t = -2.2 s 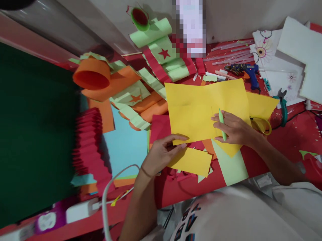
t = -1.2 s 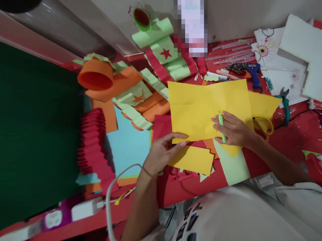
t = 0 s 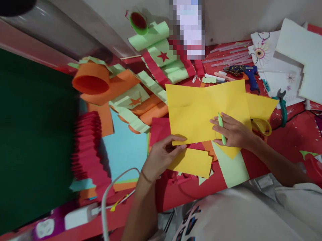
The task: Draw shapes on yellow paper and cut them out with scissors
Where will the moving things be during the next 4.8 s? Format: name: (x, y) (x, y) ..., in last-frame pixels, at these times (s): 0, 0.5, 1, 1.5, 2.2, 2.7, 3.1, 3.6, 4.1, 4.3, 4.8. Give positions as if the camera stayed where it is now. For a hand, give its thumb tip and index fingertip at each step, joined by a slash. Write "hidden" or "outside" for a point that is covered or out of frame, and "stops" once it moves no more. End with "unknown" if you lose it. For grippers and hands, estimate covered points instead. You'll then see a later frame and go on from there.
light green pen: (222, 129) (223, 129) (222, 129) (222, 129) (228, 124) (226, 127) (227, 127) (226, 127) (225, 128) (225, 128) (231, 118)
left hand: (188, 144)/(184, 142) (181, 137)/(179, 136) (181, 137)/(178, 135) (180, 138)/(172, 138) (183, 139)/(177, 138) (182, 131)/(173, 133) (182, 131)/(174, 133) (183, 131)/(177, 131) (177, 133)/(180, 130) (190, 134)/(200, 129) (204, 126)/(208, 118)
right hand: (214, 139)/(210, 131) (217, 138)/(216, 135) (215, 139)/(214, 134) (215, 138)/(215, 134) (223, 132)/(220, 131) (225, 130)/(215, 133) (227, 130)/(215, 133) (226, 130)/(214, 133) (225, 130)/(216, 132) (226, 129)/(215, 133) (223, 124)/(211, 119)

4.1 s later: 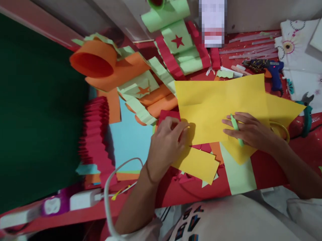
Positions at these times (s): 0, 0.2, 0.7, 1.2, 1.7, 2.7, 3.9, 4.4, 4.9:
light green pen: (236, 130) (236, 130) (246, 121) (240, 102) (239, 103) (239, 103) (242, 105) (240, 108) (240, 115)
left hand: (184, 129)/(188, 127) (198, 132)/(209, 128) (214, 125)/(219, 117) (213, 126)/(220, 119) (212, 126)/(220, 118) (218, 123)/(219, 117) (218, 124)/(220, 119) (219, 123)/(219, 118) (225, 128)/(218, 118)
right hand: (236, 132)/(226, 133) (237, 132)/(224, 134) (235, 126)/(223, 119) (230, 103)/(232, 103) (230, 104)/(230, 104) (231, 105)/(232, 106) (232, 110)/(234, 111) (231, 112)/(233, 114) (234, 119)/(234, 121)

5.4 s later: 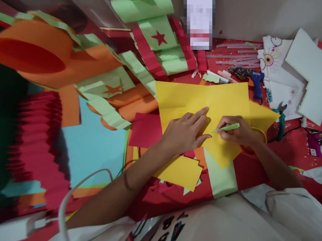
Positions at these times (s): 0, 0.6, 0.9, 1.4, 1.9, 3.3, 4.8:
light green pen: (226, 128) (225, 132) (225, 134) (225, 133) (227, 129) (201, 101) (183, 106)
left hand: (210, 135)/(203, 121) (209, 134)/(203, 120) (209, 134)/(203, 120) (210, 134)/(203, 120) (210, 135)/(203, 121) (196, 127)/(192, 117) (198, 127)/(195, 116)
right hand: (220, 132)/(220, 133) (219, 137)/(219, 138) (219, 140)/(220, 141) (219, 139)/(220, 140) (219, 134)/(219, 135) (192, 105)/(194, 106) (177, 111)/(170, 109)

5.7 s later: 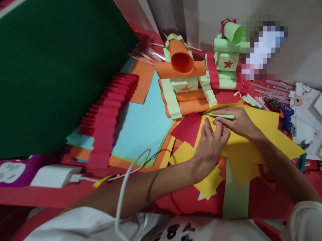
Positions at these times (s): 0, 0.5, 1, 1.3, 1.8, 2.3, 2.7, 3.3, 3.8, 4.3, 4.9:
light green pen: (222, 116) (220, 115) (221, 115) (223, 115) (237, 119) (249, 123) (257, 109) (259, 111) (241, 117) (247, 118) (246, 119)
left hand: (215, 135)/(222, 127) (215, 136)/(222, 127) (215, 135)/(222, 126) (216, 136)/(222, 126) (216, 137)/(223, 126) (214, 136)/(223, 125) (216, 139)/(223, 126) (217, 150)/(224, 130) (217, 150)/(224, 132) stops
right hand: (215, 118)/(209, 114) (212, 119)/(208, 115) (214, 118)/(210, 115) (216, 117)/(212, 115) (232, 121)/(227, 118) (244, 125)/(239, 122) (252, 113)/(243, 107) (252, 111)/(249, 114) (238, 118)/(232, 118) (241, 120)/(237, 120) (242, 120)/(237, 121)

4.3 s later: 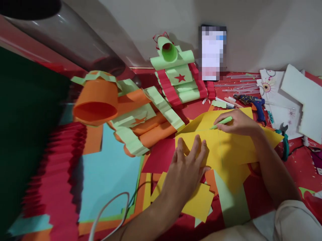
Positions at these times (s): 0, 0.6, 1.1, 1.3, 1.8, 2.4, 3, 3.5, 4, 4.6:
large yellow paper sheet: (215, 139) (215, 139) (216, 139) (216, 138) (216, 138) (217, 138) (217, 134) (284, 147) (233, 154) (214, 115)
light green pen: (221, 123) (221, 124) (228, 122) (227, 122) (222, 109) (211, 106) (234, 93) hidden (204, 117) (266, 153)
left hand: (203, 163)/(206, 143) (203, 165)/(206, 144) (203, 165)/(207, 144) (203, 164)/(205, 143) (203, 169)/(207, 146) (197, 175)/(219, 159) (195, 177)/(207, 166) (197, 175)/(200, 159) (209, 163)/(198, 157) (193, 129)/(193, 124)
right hand: (216, 126)/(213, 127) (216, 127)/(213, 128) (221, 125)/(219, 127) (222, 126)/(219, 128) (220, 117)/(212, 117) (213, 120)/(207, 117) (234, 105)/(228, 107) unknown

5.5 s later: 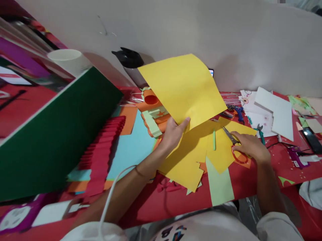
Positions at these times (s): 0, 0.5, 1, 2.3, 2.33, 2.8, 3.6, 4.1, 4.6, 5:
large yellow paper sheet: (184, 90) (194, 96) (192, 94) (189, 93) (189, 93) (189, 93) (189, 93) (187, 95) (191, 96) (191, 95)
scissors with red and yellow handles: (236, 145) (236, 144) (215, 139) (210, 133) stops
left hand: (192, 116)/(190, 111) (193, 119)/(196, 117) (193, 118)/(192, 111) (195, 119)/(192, 118) (195, 119)/(192, 119) (195, 119)/(193, 117) (195, 119)/(194, 116) (194, 118)/(194, 116) (196, 119)/(196, 115) (196, 119)/(197, 115)
right hand: (233, 146)/(232, 134) (240, 149)/(236, 142) (218, 153)/(216, 142) (208, 138)/(210, 139) stops

